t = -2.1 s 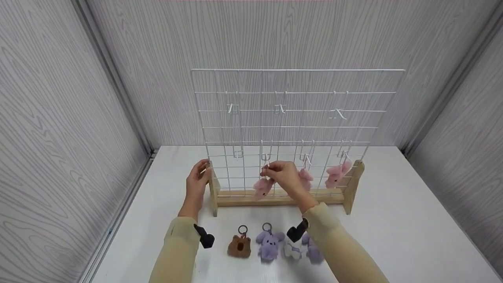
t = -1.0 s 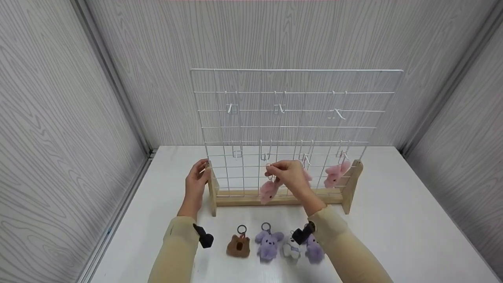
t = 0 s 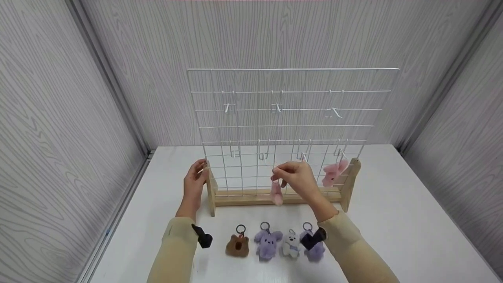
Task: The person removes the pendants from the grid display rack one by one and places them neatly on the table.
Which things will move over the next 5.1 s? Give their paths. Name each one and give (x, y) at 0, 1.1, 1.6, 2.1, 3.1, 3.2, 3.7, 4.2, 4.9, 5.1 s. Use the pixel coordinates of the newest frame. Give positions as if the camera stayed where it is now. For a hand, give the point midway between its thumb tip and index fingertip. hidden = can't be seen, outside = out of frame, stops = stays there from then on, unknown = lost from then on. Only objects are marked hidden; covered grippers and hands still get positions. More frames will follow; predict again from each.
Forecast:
pink plush bunny keychain: (277, 193) (292, 210) (304, 220) (318, 230) (338, 252) (339, 252) (344, 257) (345, 254) (343, 249) (345, 249)
right hand: (270, 168) (287, 187) (300, 197) (316, 208) (339, 228) (341, 230) (344, 232) (340, 222) (339, 216) (342, 216)

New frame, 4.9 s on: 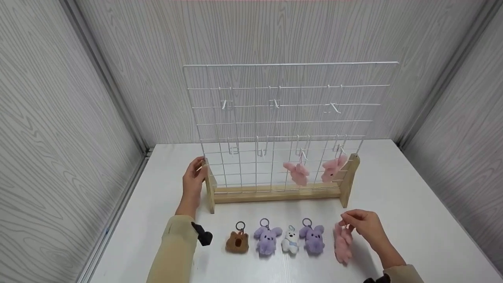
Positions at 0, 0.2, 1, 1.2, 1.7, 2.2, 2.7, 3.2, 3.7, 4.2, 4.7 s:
right hand: (338, 211) (341, 211) (346, 211) (346, 211) (339, 208) (343, 209) (339, 208) (332, 211) (333, 209) (335, 201) (329, 192)

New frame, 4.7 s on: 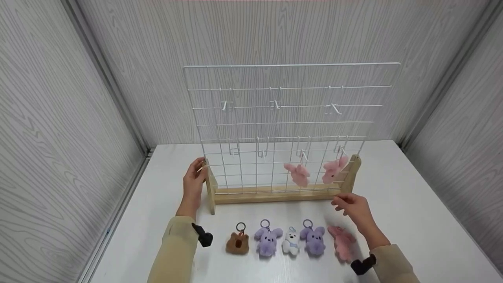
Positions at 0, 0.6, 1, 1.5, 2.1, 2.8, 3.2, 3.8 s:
right hand: (330, 193) (319, 178) (312, 167) (304, 156) (296, 157) (294, 161) (297, 161) (302, 162)

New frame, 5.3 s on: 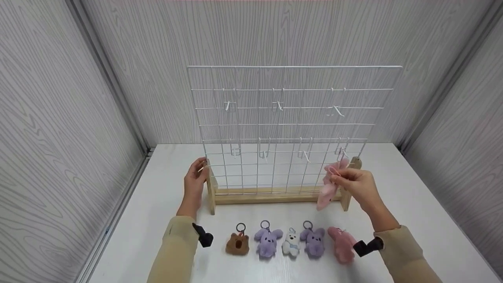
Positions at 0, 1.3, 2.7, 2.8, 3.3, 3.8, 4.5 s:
pink plush bunny keychain: (327, 195) (359, 220) (380, 254) (381, 256) (380, 256) (373, 251) (367, 250)
right hand: (328, 173) (363, 199) (379, 231) (380, 233) (376, 230) (366, 221) (359, 220)

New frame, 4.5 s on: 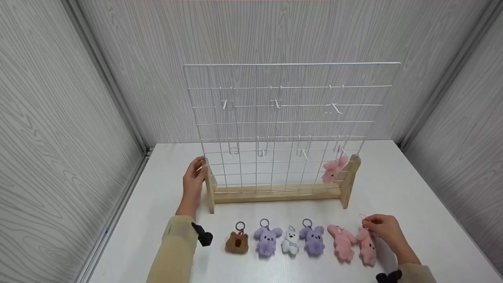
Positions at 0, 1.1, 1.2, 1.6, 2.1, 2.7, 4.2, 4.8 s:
right hand: (358, 217) (358, 214) (358, 212) (358, 203) (355, 196) (352, 184) (345, 160) (338, 153)

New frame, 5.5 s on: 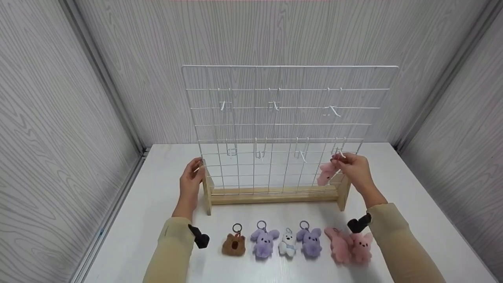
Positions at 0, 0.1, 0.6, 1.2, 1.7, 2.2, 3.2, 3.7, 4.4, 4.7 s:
pink plush bunny keychain: (327, 173) (328, 174) (330, 175) (333, 176) (335, 177) (339, 184) (345, 195) (352, 202) (369, 212) (373, 222)
right hand: (329, 155) (329, 156) (330, 155) (335, 154) (337, 156) (340, 158) (348, 171) (356, 177) (375, 188) (381, 196)

